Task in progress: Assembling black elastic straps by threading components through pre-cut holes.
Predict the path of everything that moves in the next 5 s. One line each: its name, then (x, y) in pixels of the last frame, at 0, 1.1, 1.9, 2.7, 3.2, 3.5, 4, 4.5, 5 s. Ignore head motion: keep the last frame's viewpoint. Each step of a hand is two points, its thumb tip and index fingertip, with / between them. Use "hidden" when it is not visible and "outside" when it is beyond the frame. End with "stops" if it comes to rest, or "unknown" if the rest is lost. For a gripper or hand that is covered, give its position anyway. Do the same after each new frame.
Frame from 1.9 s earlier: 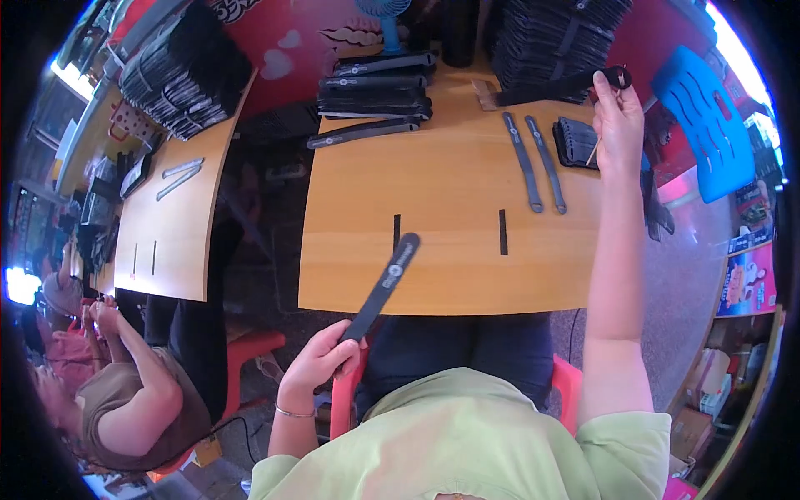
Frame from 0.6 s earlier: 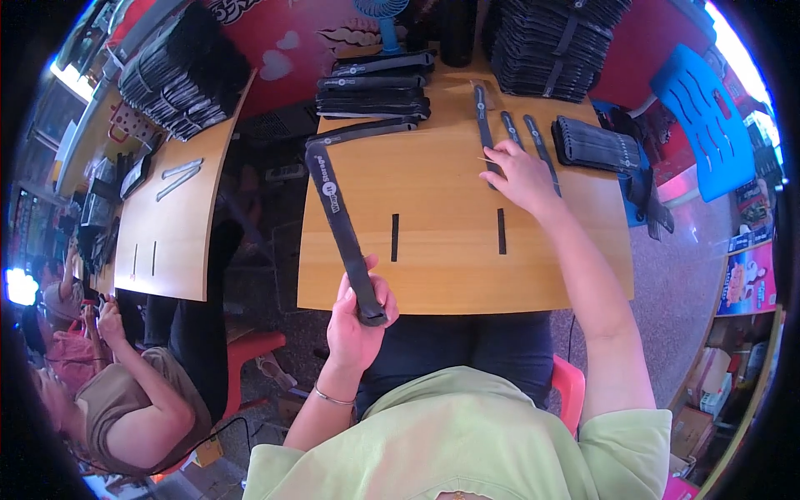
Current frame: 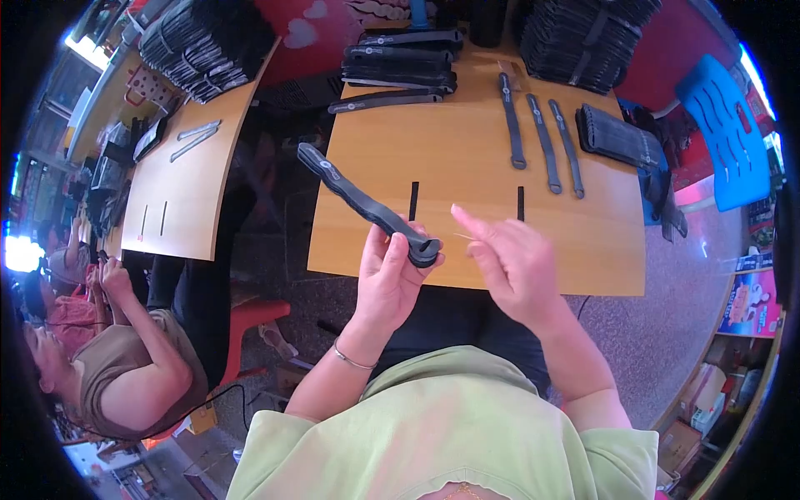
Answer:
bundle of black straps: (366, 206) (415, 216) (475, 199) (457, 186) (492, 228) (464, 225) (435, 208) (421, 252) (330, 239)
black strap with logo: hidden hidden hidden hidden (504, 246) (473, 275) (453, 291) (501, 193) (577, 42)
thin wooden pick: (465, 236) (460, 270) (460, 277) (470, 262) (538, 266) hidden hidden hidden hidden
left hand: (395, 232)/(406, 216) (438, 291)/(448, 234) (438, 291)/(443, 261) (437, 270)/(440, 245) (449, 300)/(453, 277) (461, 313)/(474, 274) (439, 268)/(451, 248) (393, 301)/(405, 308) (320, 270)/(350, 280)
right hand: (474, 241)/(463, 207) (449, 286)/(458, 277) (450, 291)/(457, 288) (454, 266)/(463, 267) (526, 211)/(520, 214) (482, 254)/(485, 253) (453, 295)/(449, 270) (530, 155)/(528, 152) (563, 27)/(565, 17)

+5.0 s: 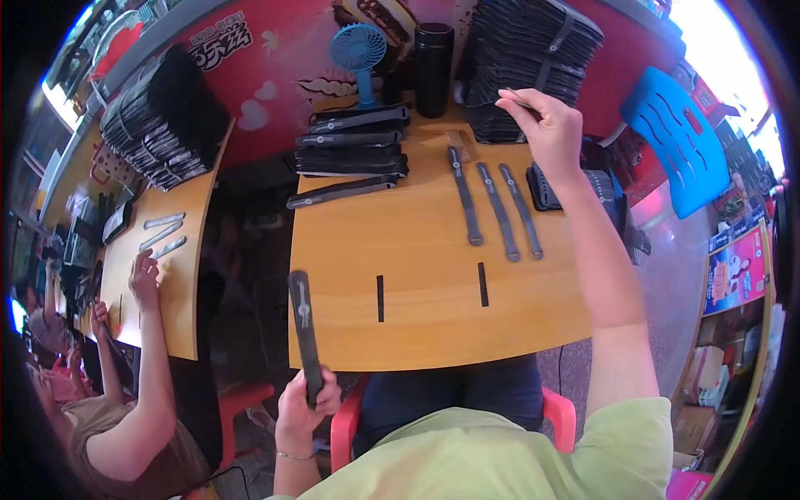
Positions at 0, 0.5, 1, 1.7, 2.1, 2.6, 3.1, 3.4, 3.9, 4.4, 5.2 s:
bundle of black straps: (308, 340) (322, 309) (326, 312) (323, 308) (312, 331) (308, 340) (312, 365) (319, 381) (320, 318) (366, 274) (340, 296)
black strap with logo: (522, 115) (436, 177) (436, 191) (440, 210) stops
thin wooden pick: hidden hidden (438, 207) (431, 284) (423, 353) (424, 355) (423, 353) (418, 354) (417, 349) (415, 342) (439, 273)
left hand: (304, 370)/(333, 376) (326, 348)/(351, 342) (344, 354)/(361, 327) (385, 338)/(368, 292) (396, 344)/(370, 305) (397, 348)/(368, 313) (402, 351)/(372, 323) (402, 353)/(375, 334) (399, 341)/(375, 315) (405, 344)/(400, 316) (413, 353)/(409, 360)
right hand: (508, 100)/(509, 88) (452, 191)/(456, 185) (443, 217)/(446, 199) (437, 334)/(418, 306) (434, 354)/(419, 330) (434, 352)/(419, 335) (434, 354)/(421, 330) (431, 351)/(418, 327) (424, 344)/(414, 327) (420, 341)/(411, 333) (429, 306)/(423, 299)

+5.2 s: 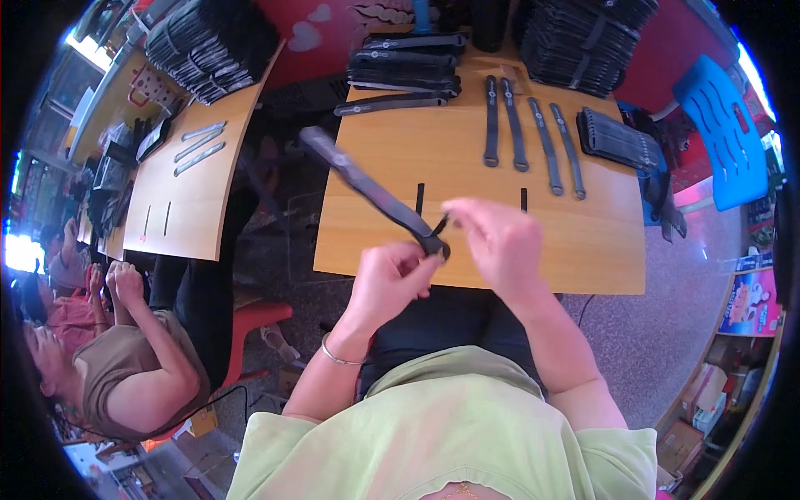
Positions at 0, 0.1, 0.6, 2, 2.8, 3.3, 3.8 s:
bundle of black straps: (375, 194) (444, 219) (367, 196) (400, 239) (357, 212) (353, 224) (359, 199)
black strap with logo: (439, 227) (469, 209) (409, 246) (574, 23) (467, 85) (465, 104) (465, 109)
thin wooden pick: (481, 172) (486, 162) (467, 271) (567, 2) (463, 104) hidden hidden
left hand: (442, 264)/(436, 272) (442, 289)/(433, 297) (411, 232)/(415, 214) (380, 270)/(396, 285) (364, 242)/(385, 222) (359, 240)/(380, 216) (406, 232)/(407, 198)
right hand: (466, 209)/(461, 199) (491, 183)/(486, 169) (475, 272)/(466, 249) (544, 7)/(549, 5) (474, 104)/(477, 102) (457, 146)/(466, 125) (472, 220)/(459, 200)

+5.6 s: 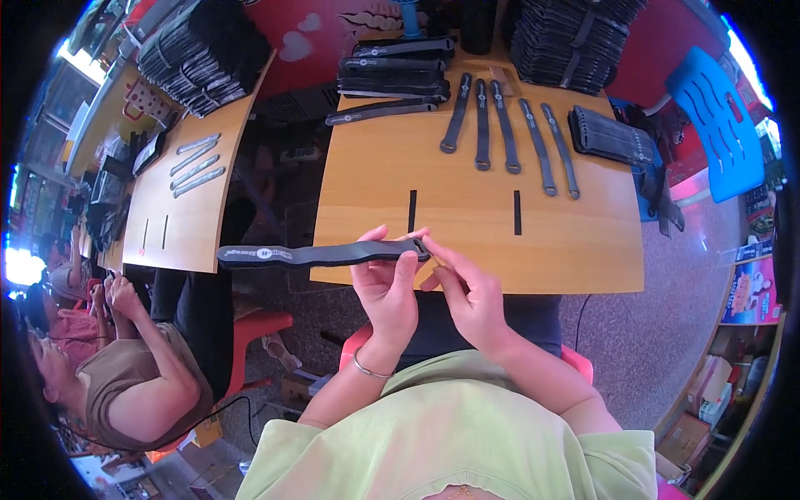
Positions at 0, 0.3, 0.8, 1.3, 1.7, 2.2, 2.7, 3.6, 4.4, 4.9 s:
bundle of black straps: (328, 255) (325, 235) (319, 246) (319, 257) (324, 251) (375, 201) (367, 209) (435, 234) (358, 262) (332, 288)
black strap with logo: hidden hidden hidden hidden hidden hidden hidden (450, 287) (376, 304) (369, 157)
thin wooden pick: (436, 261) (434, 261) (430, 261) (426, 261) (420, 257) (431, 258) (438, 264) (454, 276) hidden hidden
left hand: (410, 250)/(383, 221) (412, 250)/(383, 212) (413, 248)/(385, 213) (402, 249)/(380, 226) (407, 244)/(386, 220) (429, 260)/(429, 227) (436, 262)/(427, 263) (452, 318)/(449, 310) (369, 274)/(382, 278) (336, 329)/(335, 342)
right hand: (441, 270)/(431, 237) (453, 268)/(433, 242) (443, 262)/(427, 237) (428, 265)/(416, 240) (430, 251)/(419, 229) (441, 259)/(429, 246) (444, 257)/(439, 251) (481, 277)/(471, 270) (378, 301)/(368, 275) (398, 79)/(406, 92)

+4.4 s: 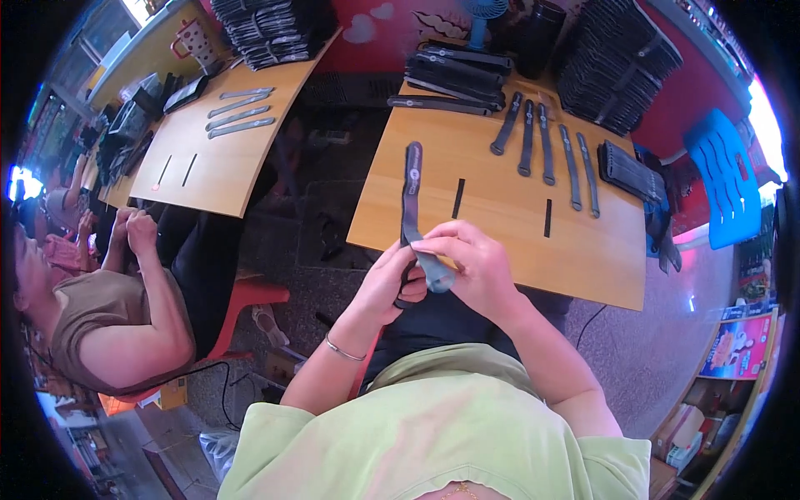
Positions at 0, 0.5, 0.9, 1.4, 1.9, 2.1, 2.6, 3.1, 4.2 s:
bundle of black straps: (409, 225) (374, 247) (341, 238) (457, 251) (415, 180) (449, 167) (439, 161) (425, 158) (431, 158)
black strap with logo: (428, 262) (439, 133) (406, 160) (401, 164) (402, 152) stops
left hand: (417, 239)/(428, 245) (370, 288)/(366, 301) (340, 259)/(360, 273) (437, 260)/(461, 294) (417, 211)/(415, 223) (442, 192)/(429, 197) (435, 186)/(424, 189) (426, 185)/(414, 182) (430, 185)/(419, 192)
right hand: (428, 261)/(428, 231) (478, 75)/(480, 89) (419, 174)/(412, 166) (412, 166)/(408, 158) (540, 139)/(531, 132) (615, 211)/(608, 207) (608, 236)/(608, 234) stops

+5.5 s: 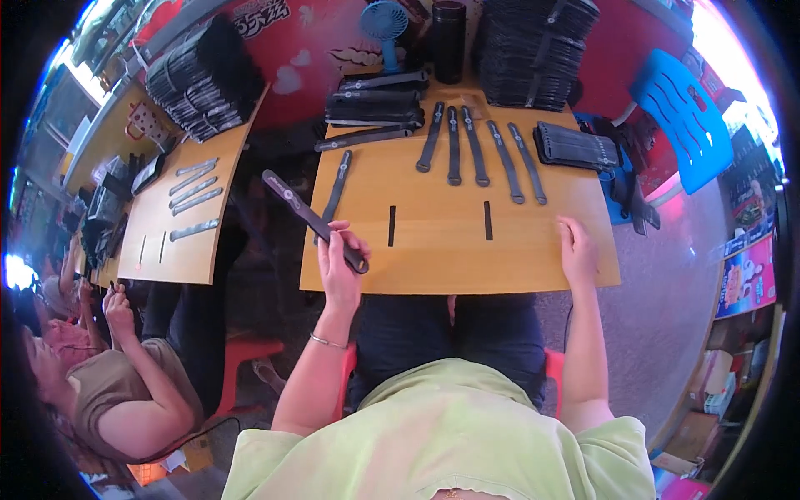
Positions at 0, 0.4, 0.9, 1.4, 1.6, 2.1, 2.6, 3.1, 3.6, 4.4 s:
bundle of black straps: (315, 222) (374, 218) (391, 213) (373, 227) (374, 227) (375, 229) (370, 265) (375, 280) (388, 231) (403, 219)
left hand: (339, 230)/(350, 223) (390, 230)/(412, 210) (415, 240)/(429, 223) (425, 252)/(420, 227) (427, 252)/(422, 231) (430, 254)/(423, 235) (440, 266)/(427, 241) (442, 271)/(428, 247) (452, 273)/(439, 253) (457, 272)/(445, 257)
right hand: (568, 224)/(569, 214) (504, 245)/(491, 220) (462, 277)/(455, 248) (469, 273)/(458, 258) (470, 271)/(457, 257) (469, 275)/(452, 256) (471, 277)/(456, 261) (460, 277)/(454, 252) (464, 276)/(456, 262) (464, 276)/(455, 271)

